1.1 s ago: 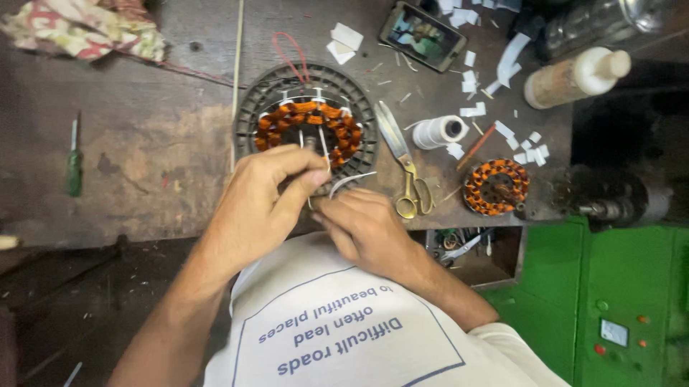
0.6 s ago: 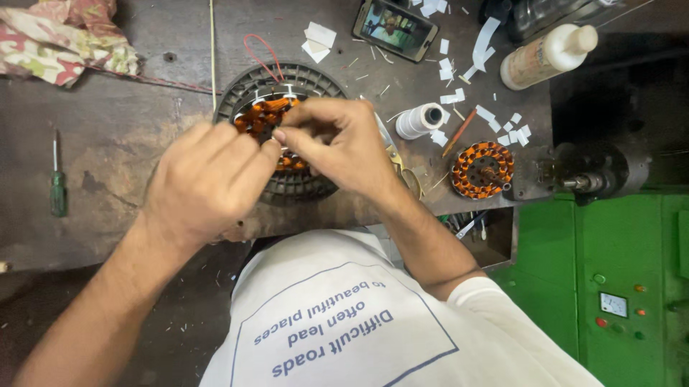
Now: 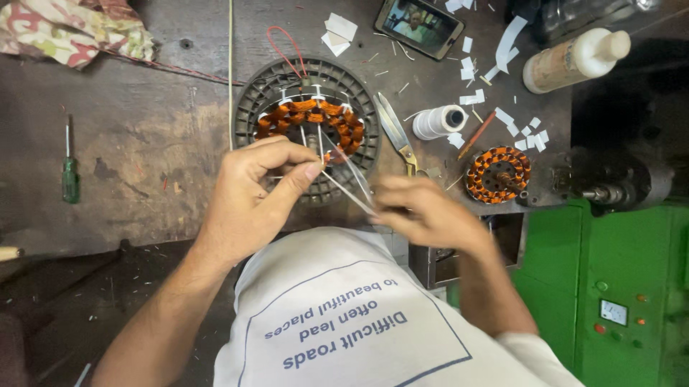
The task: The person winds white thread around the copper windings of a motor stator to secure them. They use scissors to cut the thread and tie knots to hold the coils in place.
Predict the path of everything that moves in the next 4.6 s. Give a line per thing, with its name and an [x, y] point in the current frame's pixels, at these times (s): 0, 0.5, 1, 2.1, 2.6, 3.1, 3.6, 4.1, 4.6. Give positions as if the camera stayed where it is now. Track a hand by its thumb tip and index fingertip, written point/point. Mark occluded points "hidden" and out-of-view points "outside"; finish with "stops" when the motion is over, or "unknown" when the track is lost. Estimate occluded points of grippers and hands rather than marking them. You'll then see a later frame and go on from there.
copper-wound stator with white ties and red lead wire: [309, 129] [313, 134] [294, 141] [316, 143] [309, 131] [318, 130] [317, 129] [324, 142] [327, 135]
piece of white thread: [342, 187] [328, 178] [317, 181] [331, 143] [330, 187] [317, 151] [325, 174] [290, 154] [311, 165]
left hand: [315, 170]/[318, 164] [290, 174]/[299, 165] [302, 189]/[305, 185] [295, 181]/[294, 178] [330, 176]/[332, 169] [334, 179]/[332, 181] [338, 174]/[333, 173] [265, 155]/[252, 157] [308, 192]/[298, 186]
right hand: [379, 222]/[382, 213] [363, 166]/[381, 172] [314, 197]/[331, 199] [434, 105]/[420, 139] [346, 264]/[351, 247] [342, 159]/[330, 155] [333, 172]/[344, 159] [391, 144]/[397, 144] [354, 173]/[362, 168]

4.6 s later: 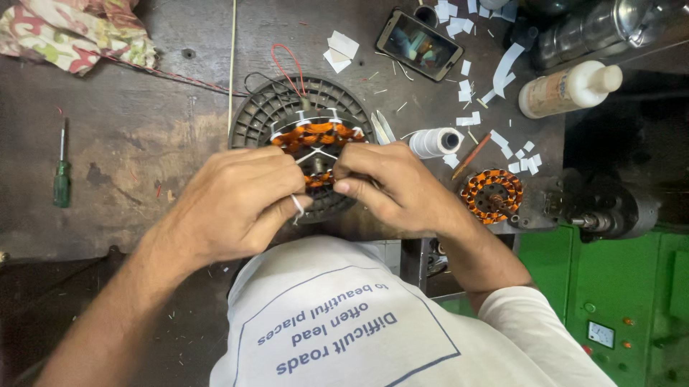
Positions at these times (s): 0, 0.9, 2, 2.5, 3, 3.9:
copper-wound stator with white ties and red lead wire: [318, 149] [310, 145] [278, 171] [289, 163] [286, 169] [312, 145]
piece of white thread: [301, 177] [280, 185] [284, 219] [276, 207] [266, 215] [259, 164]
large scissors with brass handles: [386, 138] [386, 138] [344, 213] [336, 206] [376, 220] [384, 231]
left hand: [296, 205]/[287, 198] [311, 147]/[298, 149] [293, 201]/[285, 190] [286, 201]/[290, 190] [243, 186]/[238, 185] [206, 176]/[189, 133]
right hand: [343, 188]/[352, 183] [402, 207]/[405, 195] [416, 223]/[376, 239] [403, 236]/[372, 239] [408, 225]/[387, 233] [317, 164]/[324, 129]

